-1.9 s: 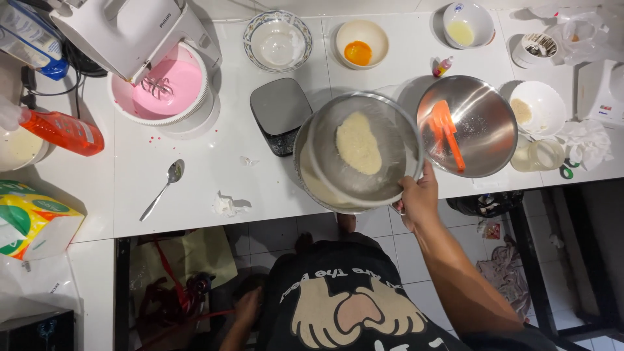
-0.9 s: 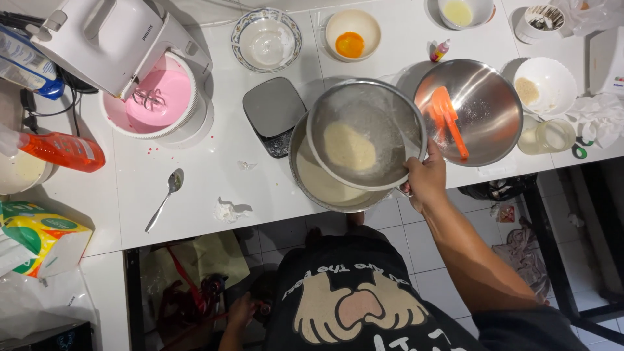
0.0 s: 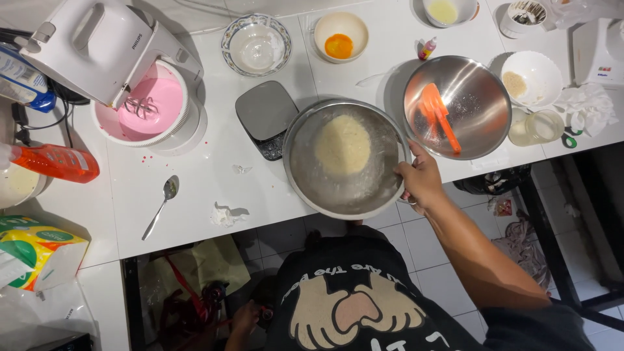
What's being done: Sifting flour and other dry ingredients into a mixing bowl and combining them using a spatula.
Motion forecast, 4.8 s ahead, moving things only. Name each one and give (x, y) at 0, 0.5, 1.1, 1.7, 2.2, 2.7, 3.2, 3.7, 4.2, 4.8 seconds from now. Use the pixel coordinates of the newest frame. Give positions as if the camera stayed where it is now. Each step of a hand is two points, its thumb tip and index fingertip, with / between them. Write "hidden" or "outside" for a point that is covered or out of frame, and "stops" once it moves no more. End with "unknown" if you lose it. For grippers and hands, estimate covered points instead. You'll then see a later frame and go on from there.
round metal sieve: (346, 160) (368, 135) (358, 135) (354, 143) (355, 141) (343, 163) (356, 137) (345, 162) (363, 137) (348, 152)
left hand: (257, 307)/(258, 309) (256, 313)/(253, 309) (247, 299)/(256, 307) (248, 303)/(254, 313) (246, 306)/(251, 313) (246, 300)/(256, 309) (247, 300)/(254, 306) (261, 311)/(257, 306) stops
right hand: (403, 167)/(400, 137) (409, 165)/(404, 143) (401, 160)/(397, 133) (406, 148)/(399, 124) (406, 160)/(400, 130) (396, 171)/(390, 142) (402, 168)/(400, 137) (401, 169)/(409, 137) (405, 167)/(400, 145) (402, 167)/(400, 135)

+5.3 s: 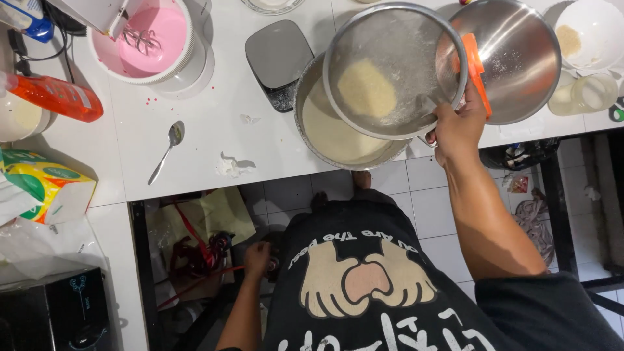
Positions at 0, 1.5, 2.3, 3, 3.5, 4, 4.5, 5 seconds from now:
round metal sieve: (395, 71) (366, 97) (352, 120) (353, 133) (343, 121) (354, 118) (340, 120) (355, 119)
orange spatula: (475, 71) (475, 71) (475, 71) (475, 71) (475, 71) (464, 71) (488, 41) (387, 122)
left hand: (271, 240)/(271, 244) (262, 132)/(268, 144) (303, 159)/(292, 136) (304, 170)/(302, 157) (307, 178)/(296, 144) (314, 172)/(304, 147) (307, 174)/(291, 142) (318, 174)/(300, 136)
right hand: (436, 114)/(446, 80) (423, 115)/(424, 83) (404, 147)/(416, 115) (409, 156)/(416, 123) (450, 119)/(466, 93) (468, 103)/(479, 97) (500, 80)/(503, 81) (398, 141)/(392, 134)

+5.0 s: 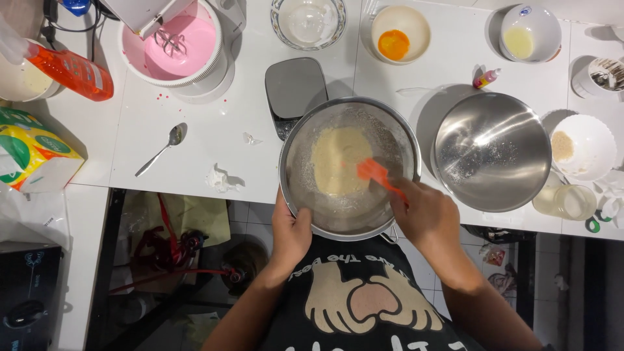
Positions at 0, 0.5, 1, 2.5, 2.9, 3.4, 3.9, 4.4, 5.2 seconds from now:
orange spatula: (379, 176) (370, 184) (355, 199) (352, 161) (378, 181) (348, 188) (357, 152) (374, 169) (378, 162)
left hand: (301, 210)/(293, 170) (298, 211)/(292, 171) (297, 213)/(292, 177) (296, 203)/(298, 182) (294, 197)/(297, 178) (294, 197)/(296, 178) stops
right hand: (385, 199)/(381, 189) (379, 203)/(374, 197) (370, 203)/(366, 199) (380, 180)/(375, 176) (389, 188)/(382, 185) (371, 190)/(362, 183) (378, 176)/(372, 169) (379, 183)/(375, 179) (387, 178)/(383, 174)

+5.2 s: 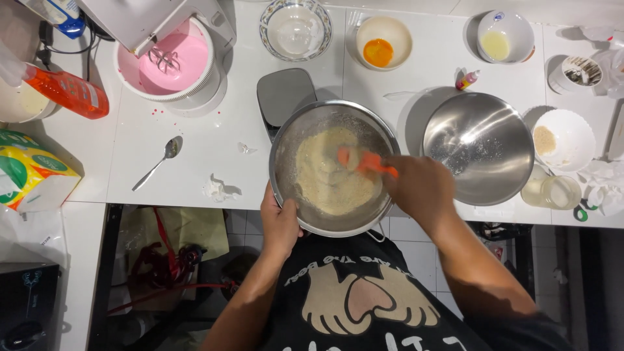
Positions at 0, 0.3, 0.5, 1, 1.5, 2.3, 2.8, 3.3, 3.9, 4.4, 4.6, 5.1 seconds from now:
orange spatula: (369, 163) (371, 168) (343, 194) (341, 161) (345, 170) (346, 176) (358, 154) (359, 190) (367, 186) (356, 187) (345, 184) (335, 177)
left hand: (292, 204)/(289, 180) (290, 202)/(283, 176) (291, 200)/(286, 176) (290, 205)/(286, 180) (291, 207)/(287, 180) (288, 204)/(283, 179) (292, 204)/(287, 177) (290, 202)/(284, 174) (288, 203)/(280, 175) (289, 204)/(279, 173) (288, 204)/(276, 175) (292, 205)/(286, 176)
right hand: (379, 178)/(375, 175) (376, 181)/(374, 179) (360, 195)/(357, 190) (363, 178)/(359, 174) (370, 183)/(367, 177) (363, 195)/(364, 192) (372, 175)/(373, 175) (367, 193)/(365, 188) (377, 191)/(372, 188) (373, 188)/(368, 184) (369, 186)/(366, 182) (358, 188)/(354, 183)

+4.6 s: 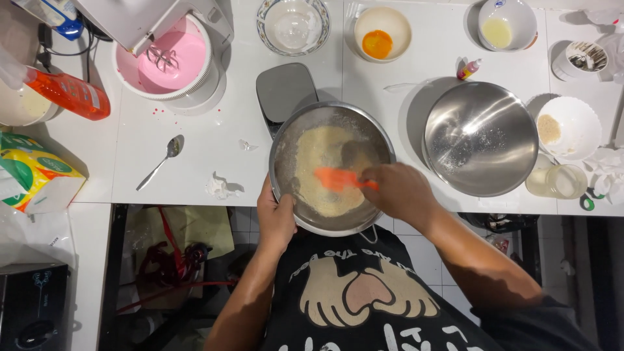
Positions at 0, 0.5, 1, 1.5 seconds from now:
orange spatula: (346, 179) (336, 172) (375, 178) (330, 170)
right hand: (370, 181)/(368, 177) (360, 183)/(355, 178) (384, 184)/(380, 180) (343, 175)/(345, 172)

